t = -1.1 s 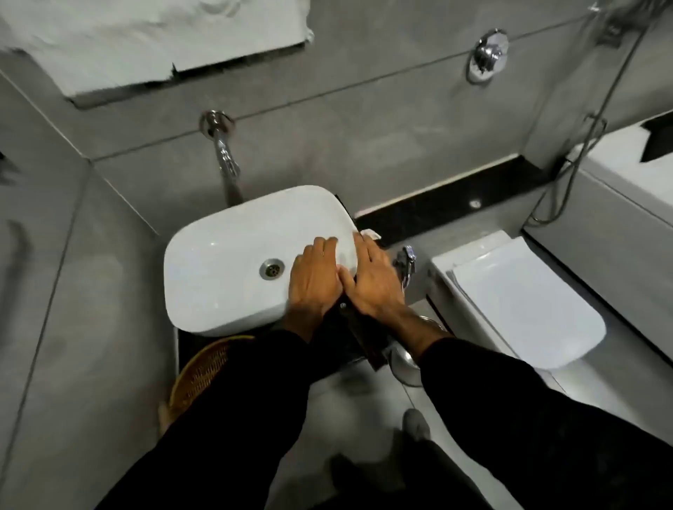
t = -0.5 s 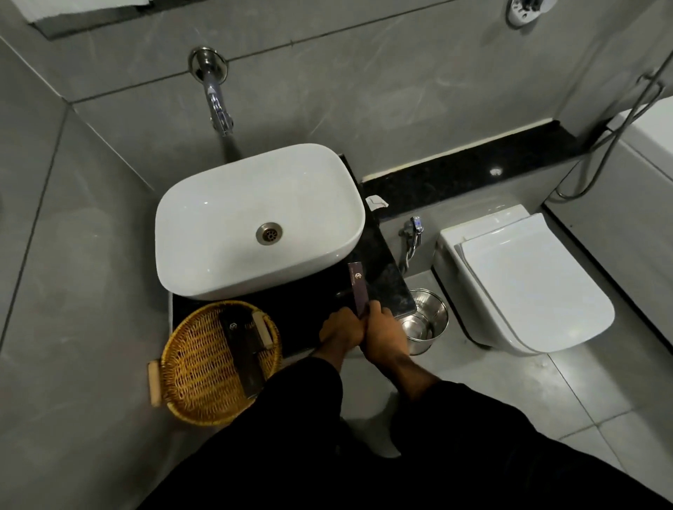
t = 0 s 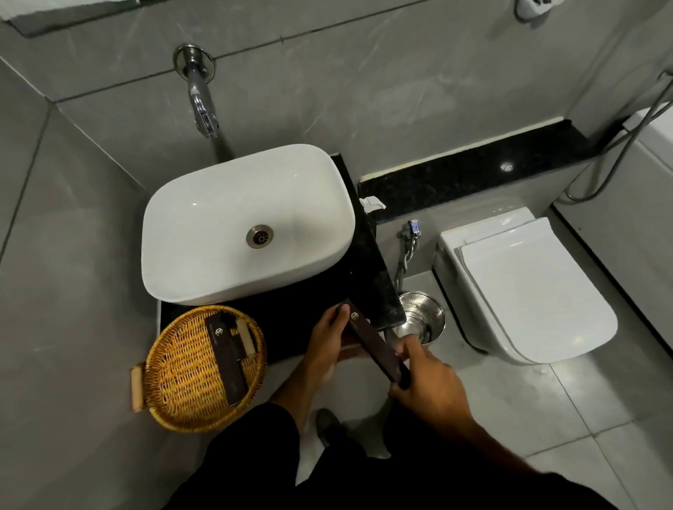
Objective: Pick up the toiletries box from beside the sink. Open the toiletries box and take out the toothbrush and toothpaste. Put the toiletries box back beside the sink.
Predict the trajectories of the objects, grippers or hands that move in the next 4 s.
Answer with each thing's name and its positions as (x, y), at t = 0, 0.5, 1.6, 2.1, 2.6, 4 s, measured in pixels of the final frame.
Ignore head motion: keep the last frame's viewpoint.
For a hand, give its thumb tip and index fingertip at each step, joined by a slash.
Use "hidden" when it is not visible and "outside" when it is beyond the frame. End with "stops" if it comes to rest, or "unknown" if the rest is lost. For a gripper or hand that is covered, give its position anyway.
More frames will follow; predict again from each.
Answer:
long dark brown toiletries box: (373, 343) (382, 357) (380, 323) (485, 267) (439, 253) hidden
white toothbrush: hidden hidden (332, 322) (363, 293) (336, 296) (218, 368)
small toothpaste tube: hidden hidden (341, 338) (371, 304) (348, 301) (193, 385)
left hand: (347, 307)/(353, 306) (338, 335)/(357, 334) (353, 317)/(351, 326) (388, 270)/(385, 286) (356, 265)/(359, 280) (181, 375)/(192, 375)
right hand: (391, 388)/(399, 359) (401, 389)/(396, 349) (412, 348)/(434, 320) (437, 301)/(453, 288) (437, 261)/(467, 226) (212, 358)/(199, 375)

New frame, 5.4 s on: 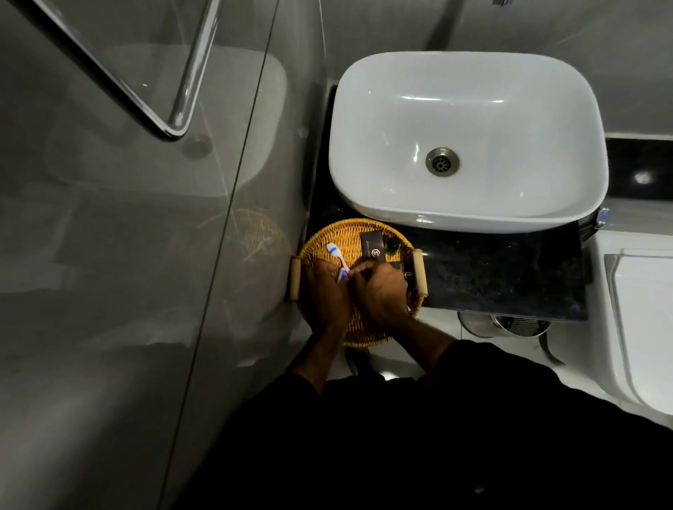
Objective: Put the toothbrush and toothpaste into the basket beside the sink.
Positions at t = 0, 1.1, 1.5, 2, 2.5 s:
white toothbrush: (342, 263) (352, 276) (352, 285) (352, 285) (358, 286)
small toothpaste tube: (342, 276) (330, 268) (330, 270) (336, 271) (338, 277)
left hand: (349, 274)/(334, 272) (331, 265)/(326, 270) (332, 265)/(324, 266) stops

